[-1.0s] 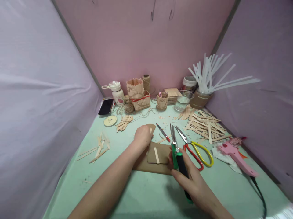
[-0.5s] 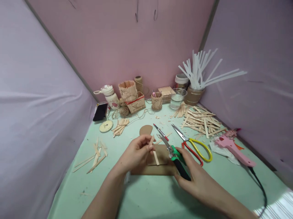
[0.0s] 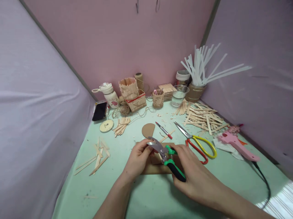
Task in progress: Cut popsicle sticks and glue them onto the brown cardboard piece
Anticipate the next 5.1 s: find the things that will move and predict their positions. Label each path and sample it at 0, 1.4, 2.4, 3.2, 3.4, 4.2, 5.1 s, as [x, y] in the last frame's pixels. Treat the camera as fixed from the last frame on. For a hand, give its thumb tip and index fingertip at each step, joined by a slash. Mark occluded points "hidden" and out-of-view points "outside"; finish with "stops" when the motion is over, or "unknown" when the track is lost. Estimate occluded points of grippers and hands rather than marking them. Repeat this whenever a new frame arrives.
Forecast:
green and black pruning shears: [167, 158] [173, 162] [178, 128] [182, 128] stops
trimmed popsicle stick: [152, 146] [158, 149] [155, 144] [168, 147] [166, 151] stops
left hand: [154, 144]/[157, 146] [163, 148]/[162, 155] [156, 143]/[157, 143] [160, 149]/[161, 141] [167, 166]/[161, 144] [163, 161]/[163, 144] [164, 160]/[162, 146]
right hand: [179, 173]/[165, 148] [185, 183]/[175, 167] [180, 136]/[182, 125] [163, 140]/[161, 136] [162, 142]/[160, 139] [162, 142]/[161, 139] [168, 158]/[160, 142]

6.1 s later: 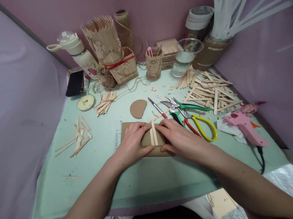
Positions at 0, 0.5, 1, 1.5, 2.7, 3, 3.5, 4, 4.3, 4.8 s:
left hand: [153, 144]/[154, 128] [154, 145]/[153, 128] [155, 146]/[153, 128] [154, 146]/[154, 129] [156, 146]/[155, 130] [156, 147]/[155, 129] [147, 144]/[159, 146] [149, 151]/[158, 143] [150, 149]/[158, 142] [147, 150]/[160, 143]
right hand: [163, 146]/[152, 129] [154, 132]/[147, 122] [154, 131]/[152, 121] [154, 130]/[151, 122] [155, 130]/[150, 122] [153, 132]/[151, 122] [153, 132]/[151, 123] [153, 132]/[150, 122] [154, 130]/[150, 122] [156, 126]/[151, 122]

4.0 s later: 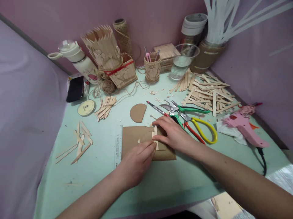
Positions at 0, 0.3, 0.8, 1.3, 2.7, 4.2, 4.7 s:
right hand: [153, 136]/[151, 126] [154, 133]/[150, 126] [157, 129]/[151, 126] [156, 130]/[151, 126] [156, 129]/[151, 127] [159, 149]/[149, 127] [159, 149]/[152, 128]

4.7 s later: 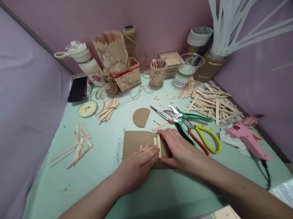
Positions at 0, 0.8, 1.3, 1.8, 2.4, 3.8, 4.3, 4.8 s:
right hand: [162, 156]/[156, 134] [159, 157]/[155, 138] [160, 155]/[155, 138] [160, 155]/[155, 142] [162, 167]/[154, 138] [162, 146]/[154, 133] stops

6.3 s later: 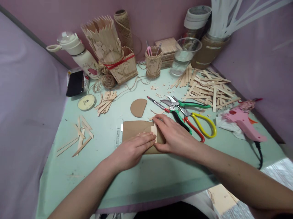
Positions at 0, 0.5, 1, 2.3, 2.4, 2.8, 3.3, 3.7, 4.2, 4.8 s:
left hand: [143, 147]/[158, 142] [144, 147]/[158, 142] [145, 147]/[157, 141] [145, 146]/[158, 141] [145, 146]/[158, 142] [145, 144]/[158, 142] [153, 144]/[155, 137] stops
right hand: [157, 142]/[151, 120] [157, 141]/[150, 120] [156, 141]/[151, 120] [163, 137]/[152, 133] [163, 138]/[151, 134] stops

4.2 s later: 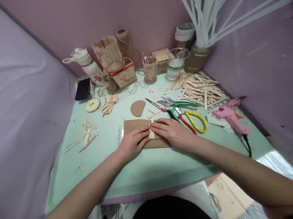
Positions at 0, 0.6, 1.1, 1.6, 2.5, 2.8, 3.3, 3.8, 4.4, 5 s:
trimmed popsicle stick: [153, 130] [153, 130] [153, 128] [152, 128] [151, 126] [151, 126] [150, 126] [151, 125] stops
red and clear pen: [155, 105] [155, 105] [155, 105] [155, 105] [155, 105] [155, 105] [153, 104] [157, 114] [154, 141] [165, 111]
left hand: [149, 137]/[152, 133] [148, 138]/[153, 134] [151, 143]/[157, 139] [150, 141]/[156, 137] [148, 143]/[157, 137] [148, 141]/[156, 135] [146, 137]/[155, 136] [147, 137]/[154, 135] [148, 135]/[155, 133] [147, 135]/[154, 134]
right hand: [160, 134]/[150, 129] [160, 135]/[150, 129] [159, 136]/[149, 130] [163, 128]/[154, 125] [157, 129]/[148, 128] [157, 129]/[149, 129] [155, 104]/[156, 102] [160, 116]/[156, 118] [156, 134]/[155, 136] [165, 123]/[158, 106]

